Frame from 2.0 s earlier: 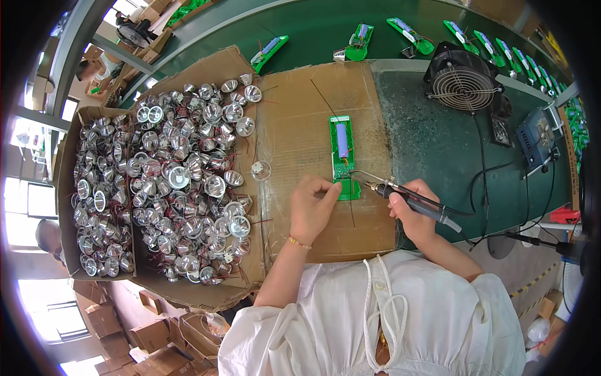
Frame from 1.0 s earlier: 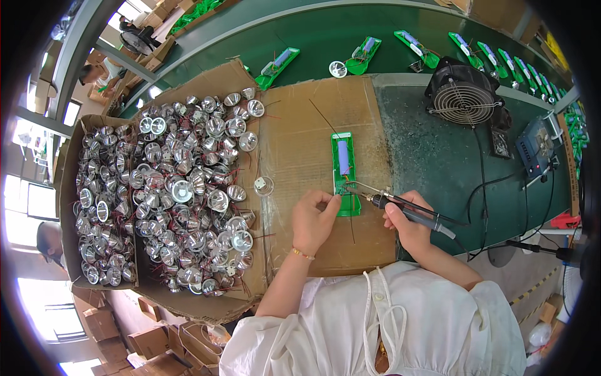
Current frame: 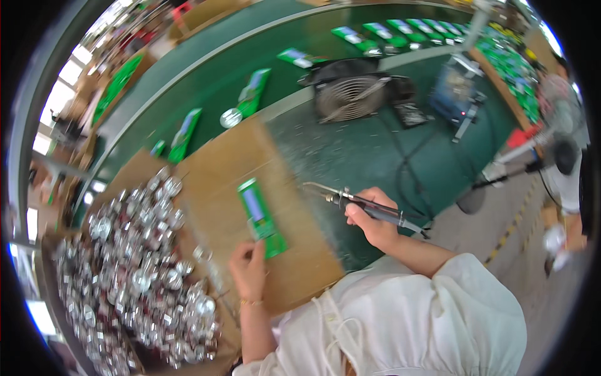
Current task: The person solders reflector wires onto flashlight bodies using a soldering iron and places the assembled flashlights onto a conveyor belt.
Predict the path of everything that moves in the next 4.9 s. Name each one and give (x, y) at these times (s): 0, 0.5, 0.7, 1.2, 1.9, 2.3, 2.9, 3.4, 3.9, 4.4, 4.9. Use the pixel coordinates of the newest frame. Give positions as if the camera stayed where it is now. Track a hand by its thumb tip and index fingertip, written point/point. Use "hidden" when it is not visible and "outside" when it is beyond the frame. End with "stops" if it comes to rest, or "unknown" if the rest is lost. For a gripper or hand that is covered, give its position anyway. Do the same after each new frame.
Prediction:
soldering iron: (370, 207) (439, 158) (429, 166) (366, 224) (371, 222) (371, 214) (366, 207) (374, 206) (369, 207) (348, 225) (350, 227)
green flashlight body: (261, 218) (261, 218) (262, 220) (220, 113) (220, 100) stops
green flashlight body: (185, 134) (185, 134) (185, 134) (185, 134) (214, 139) (268, 216) stops
silver reflector with wires: hidden (262, 271) (282, 269) (236, 153) (239, 114) stops
left hand: (260, 243)/(260, 250) (256, 239)/(259, 247) (254, 246)/(259, 252) (217, 134)/(218, 142) (219, 158)/(202, 141) (245, 232)/(213, 216) (221, 217)/(195, 197) (253, 127)/(231, 103) (247, 230)/(236, 230) (271, 243)/(270, 244) (276, 239)/(272, 243)
right hand: (354, 204)/(358, 201) (430, 145)/(435, 141) (418, 159)/(421, 156) (351, 226)/(354, 215) (355, 225)/(358, 213) (357, 214)/(358, 206) (352, 209)/(354, 202) (356, 204)/(357, 198) (353, 209)/(354, 202) (330, 231)/(335, 224) (329, 229)/(335, 226)

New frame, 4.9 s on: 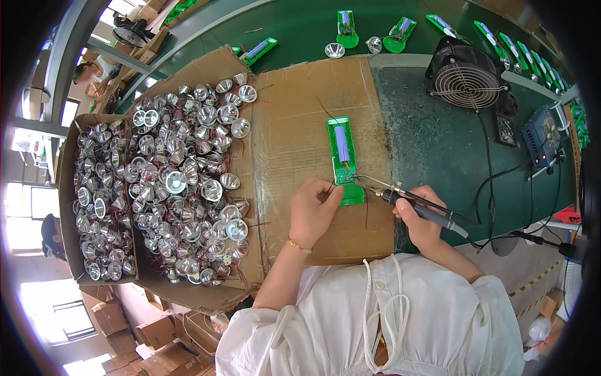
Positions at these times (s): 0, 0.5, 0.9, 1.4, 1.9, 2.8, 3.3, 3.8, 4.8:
soldering iron: (419, 207) (421, 208) (417, 203) (417, 204) (421, 205) (418, 193) (416, 192) (416, 184) (417, 151)
green flashlight body: (345, 161) (345, 161) (345, 161) (345, 161) (345, 161) (320, 38) (346, 27) stops
green flashlight body: (258, 51) (258, 51) (258, 51) (258, 51) (258, 51) (258, 51) (285, 41) (294, 92) hidden
silver reflector with wires: hidden (326, 213) (333, 219) (335, 218) (335, 220) (333, 64) (339, 52) stops
left hand: (339, 188)/(333, 190) (330, 188)/(331, 195) (342, 186)/(337, 194) (343, 189)/(336, 196) (342, 186)/(335, 194) (298, 55)/(299, 60) (266, 60)/(273, 42) (288, 88)/(282, 78) (263, 170)/(253, 153)
right hand: (399, 200)/(404, 199) (402, 200)/(408, 198) (397, 195)/(402, 194) (398, 195)/(402, 195) (403, 196)/(407, 195) (406, 184)/(405, 179) (403, 184)/(404, 179) (404, 176)/(402, 171) (410, 142)/(407, 139)

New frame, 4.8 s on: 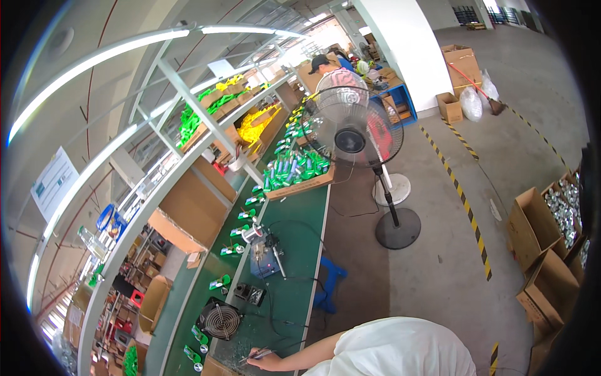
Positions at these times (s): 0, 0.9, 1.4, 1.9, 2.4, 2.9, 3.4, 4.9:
soldering iron: (257, 355) (271, 363) (277, 361) (284, 349) (288, 345) (286, 346) hidden (286, 351)
right hand: (246, 359)/(250, 358) (261, 366)/(262, 362) (271, 365)/(273, 360) (279, 353)/(279, 349) (282, 348)/(283, 346) (284, 348)/(285, 344) unknown

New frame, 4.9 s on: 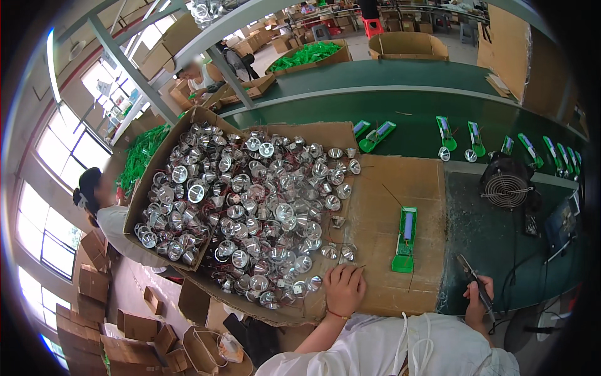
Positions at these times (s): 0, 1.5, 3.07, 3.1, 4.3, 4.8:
soldering iron: (479, 285) (475, 290) (451, 279) stops
left hand: (360, 276)/(361, 270) (356, 272)/(357, 267) (395, 258)/(390, 259) stops
right hand: (474, 282)/(476, 277) (470, 284)/(473, 278) (436, 276)/(441, 272) (436, 275)/(441, 272) (440, 268)/(443, 269) (439, 270)/(442, 271)

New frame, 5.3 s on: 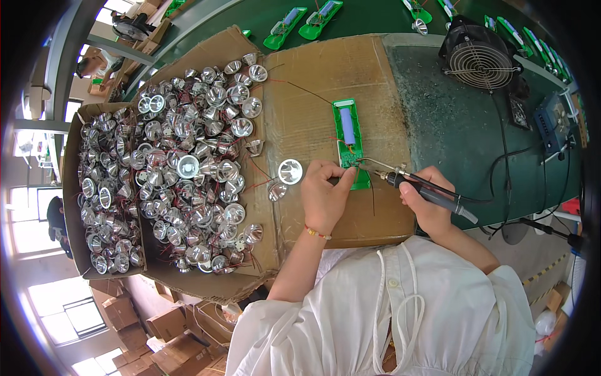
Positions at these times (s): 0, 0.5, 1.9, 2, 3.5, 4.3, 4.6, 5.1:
soldering iron: (424, 190) (442, 185) (468, 179) (468, 178) (468, 187) (448, 185) (443, 184) (449, 185)
green flashlight body: (349, 145) (352, 142) (396, 14) stops
silver reflector with wires: (290, 172) (290, 172) (290, 172) (290, 172) (325, 180) (354, 191) (365, 196) (363, 197)
left hand: (351, 170)/(344, 172) (348, 169)/(341, 169) (318, 167)/(294, 148) (303, 174)/(284, 158) (330, 168)/(322, 161) (367, 167)/(362, 170) stops
right hand: (405, 183)/(411, 182) (429, 180)/(433, 178) (461, 174)/(463, 173) (462, 174)/(463, 172) (460, 176)/(460, 174) (427, 179)/(433, 175) (423, 178)/(429, 176) (433, 176)/(437, 174)

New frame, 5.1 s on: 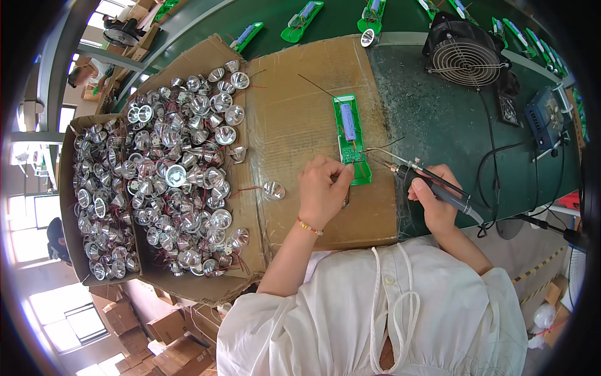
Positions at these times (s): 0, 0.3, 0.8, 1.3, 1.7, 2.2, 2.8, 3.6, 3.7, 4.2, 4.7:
soldering iron: (433, 187) (433, 187) (420, 183) (434, 183) (454, 175) (445, 182) (448, 178) (455, 172) (453, 173) (426, 180) (418, 170)
green flashlight body: (351, 139) (351, 139) (351, 139) (351, 139) (354, 134) (359, 5) stops
green flashlight body: (301, 22) (301, 22) (301, 22) (301, 22) (301, 22) outside (328, 64) (338, 121) stops
silver reflector with wires: (345, 200) (346, 199) (346, 198) (345, 197) (355, 195) (343, 26) stops
silver reflector with wires: (273, 191) (273, 191) (273, 191) (273, 191) (273, 191) (273, 191) (273, 191) (310, 176) (313, 180) (326, 191) (340, 187)
left hand: (351, 170)/(346, 176) (351, 168)/(346, 173) (346, 165)/(342, 170) (346, 165)/(341, 171) (342, 160)/(338, 165) (323, 13)/(322, 17) (308, 96)/(301, 103) (311, 171)/(301, 151) (302, 162)/(293, 147) (322, 151)/(322, 156) (338, 151)/(332, 155)
right hand: (416, 178)/(421, 176) (413, 179)/(418, 177) (401, 176)/(407, 175) (417, 176)/(422, 173) (440, 167)/(445, 165) (427, 174)/(436, 170) (432, 169)/(438, 165) (439, 161)/(442, 159) (437, 161)/(440, 160) (405, 174)/(412, 168) (397, 164)/(405, 161)

